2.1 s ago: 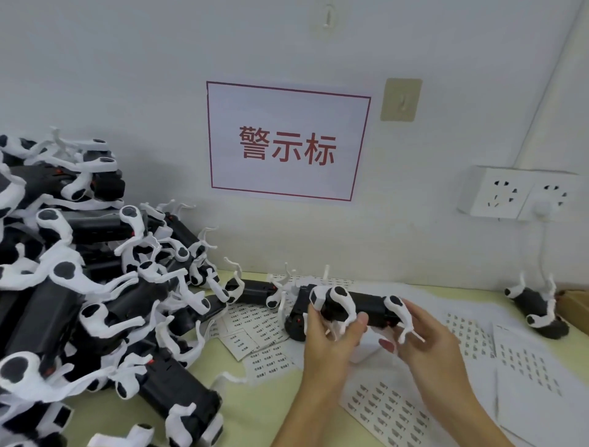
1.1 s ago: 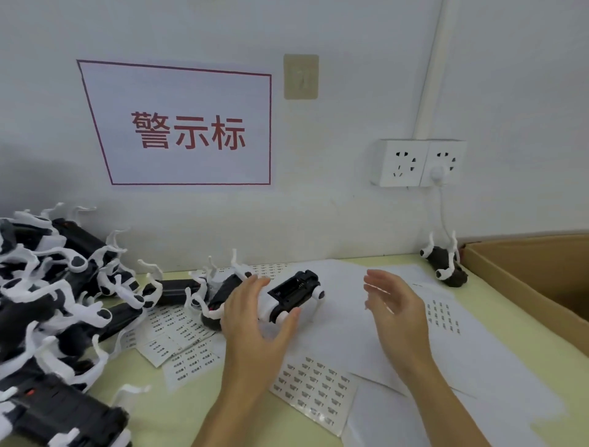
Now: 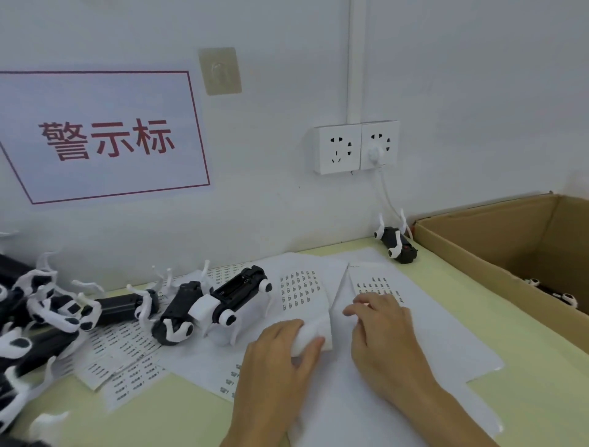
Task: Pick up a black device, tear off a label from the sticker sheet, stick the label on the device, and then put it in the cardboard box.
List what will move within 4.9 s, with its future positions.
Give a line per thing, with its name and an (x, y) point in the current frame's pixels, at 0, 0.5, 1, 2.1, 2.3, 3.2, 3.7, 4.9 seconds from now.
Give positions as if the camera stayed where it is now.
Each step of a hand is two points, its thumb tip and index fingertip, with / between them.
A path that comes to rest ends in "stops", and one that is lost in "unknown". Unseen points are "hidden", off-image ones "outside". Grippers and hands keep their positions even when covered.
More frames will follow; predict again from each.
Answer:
glossy half-used sticker sheet: (308, 321) (337, 330) (310, 370) (263, 420) (261, 428) outside outside (215, 446)
small white label: hidden hidden hidden hidden hidden (277, 356) (276, 353) (227, 328)
left hand: (322, 334)/(309, 314) (338, 348)/(336, 335) (296, 320)/(297, 314) (277, 351)/(277, 351) (275, 356)/(275, 363) (275, 355)/(272, 362) (273, 351)/(278, 353) (236, 329)/(244, 339)
right hand: (362, 319)/(341, 304) (339, 311)/(330, 315) (317, 327)/(306, 330) (286, 351)/(277, 358) (285, 353)/(282, 370) (281, 359)/(318, 373) (279, 353)/(315, 373) (312, 328)/(305, 310)

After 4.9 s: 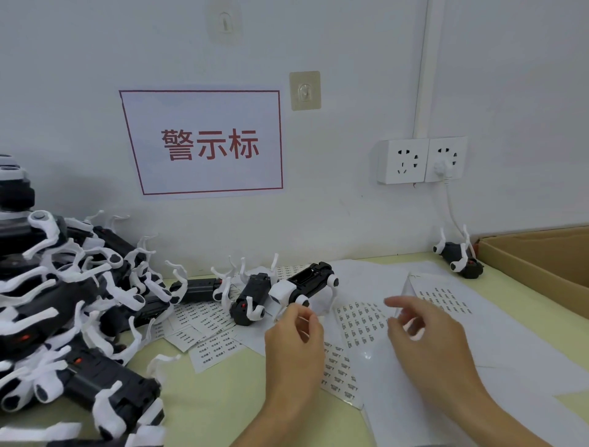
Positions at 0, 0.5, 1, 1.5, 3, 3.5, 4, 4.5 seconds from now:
small white label: (305, 311) (327, 320) (349, 321) (350, 326) (342, 320) (338, 320) (351, 341) (351, 338)
left hand: (312, 313)/(321, 323) (322, 320)/(327, 332) (337, 325)/(349, 313) (340, 328)/(348, 339) (340, 325)/(345, 331) (336, 321)/(341, 331) (341, 341)/(336, 351) (344, 333)/(344, 347)
right hand: (387, 319)/(379, 302) (332, 361)/(319, 317) (363, 327)/(345, 323) (364, 333)/(351, 327) (354, 337)/(338, 319) (353, 338)/(335, 318) (360, 338)/(352, 348) (355, 331)/(353, 345)

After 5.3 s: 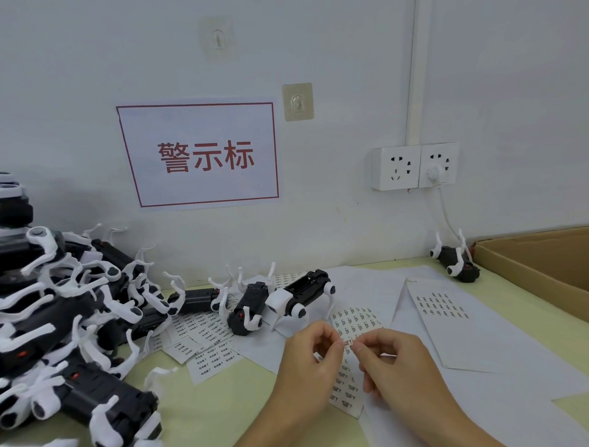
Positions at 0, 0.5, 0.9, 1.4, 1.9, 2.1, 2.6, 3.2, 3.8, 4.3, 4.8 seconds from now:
black and white toy robot dog: (304, 289) (304, 289) (304, 289) (312, 283) (307, 322) stops
small white label: (348, 344) (360, 336) (366, 338) (367, 335) (370, 336) (360, 344) (327, 292) (312, 307) (311, 310) stops
left hand: (339, 341)/(342, 354) (342, 344)/(346, 355) (345, 340)/(346, 332) (315, 294)/(311, 268) (328, 318)/(309, 279) (324, 317)/(305, 278) (323, 325)/(310, 280) (316, 330)/(312, 282) (313, 326)/(312, 283) (315, 323)/(311, 282) (316, 323)/(310, 282)
right hand: (352, 343)/(350, 352) (361, 338)/(360, 348) (369, 338)/(368, 349) (368, 337)/(368, 348) (372, 338)/(371, 348) (363, 351)/(363, 358) (330, 293)/(329, 298) (311, 300)/(314, 308) stops

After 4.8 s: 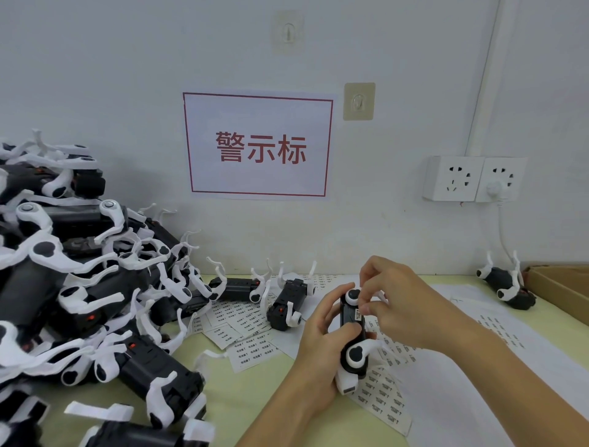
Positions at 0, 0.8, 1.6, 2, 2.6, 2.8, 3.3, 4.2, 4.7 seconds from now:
right hand: (358, 303)/(364, 316) (358, 304)/(363, 318) (353, 302)/(358, 314) (355, 304)/(359, 313) (354, 299)/(358, 303) (355, 298)/(360, 301) (360, 304)/(361, 310) (349, 315)/(362, 318) (361, 309)/(363, 318)

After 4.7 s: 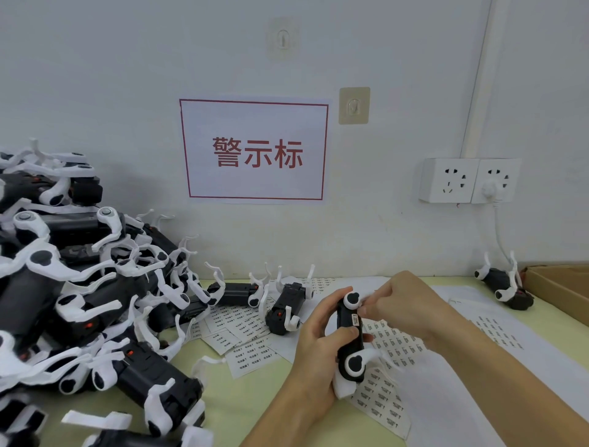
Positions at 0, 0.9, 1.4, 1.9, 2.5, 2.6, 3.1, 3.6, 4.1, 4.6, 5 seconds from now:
black and white toy robot dog: (350, 334) (348, 334) (349, 333) (350, 334) (350, 333) (349, 333) (349, 333) (349, 332) (349, 332) (352, 332) (361, 311)
small white label: (354, 320) (353, 320) (352, 319) (353, 319) (355, 319) (355, 319) (353, 319) (354, 320) (361, 314) (367, 309) (372, 305)
left hand: (356, 334)/(359, 293) (357, 334)/(357, 291) (358, 335)/(359, 291) (360, 337)/(359, 292) (362, 336)/(360, 292) (360, 337)/(358, 292) (360, 336)/(358, 292) (361, 338)/(359, 292) (360, 338)/(360, 292) (367, 336)/(352, 305) (353, 315)/(348, 304)
right hand: (359, 312)/(360, 321) (354, 309)/(356, 318) (351, 320)/(357, 325) (351, 321)/(358, 321) (356, 316)/(357, 316) (357, 318)/(356, 318) (356, 325)/(355, 320) (357, 314)/(356, 317) (349, 318)/(352, 318) (336, 293)/(334, 283) (359, 273)/(358, 282)

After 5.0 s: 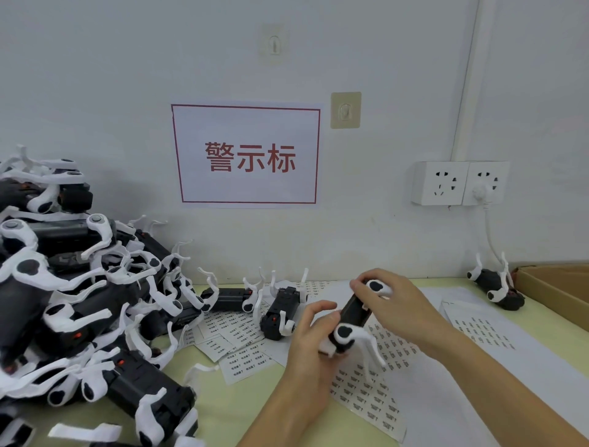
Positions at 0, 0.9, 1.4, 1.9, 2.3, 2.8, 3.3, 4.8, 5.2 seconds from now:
black and white toy robot dog: (354, 314) (350, 321) (352, 317) (351, 315) (364, 309) (367, 307) (348, 315) (533, 296) outside
small white label: (365, 308) (362, 317) (365, 317) (362, 317) (378, 308) (381, 308) (359, 321) hidden hidden
left hand: (346, 319)/(342, 307) (319, 301)/(324, 306) (322, 300)/(327, 303) (320, 301)/(325, 294) (324, 306)/(325, 301) (336, 304)/(325, 289) (329, 316)/(314, 293) (557, 422)/(546, 386) outside
right hand: (352, 276)/(351, 285) (383, 308)/(378, 320) (386, 312)/(380, 310) (386, 317)/(381, 302) (405, 302)/(381, 295) (403, 301)/(388, 297) (370, 316)/(359, 310) (535, 289)/(516, 294) outside

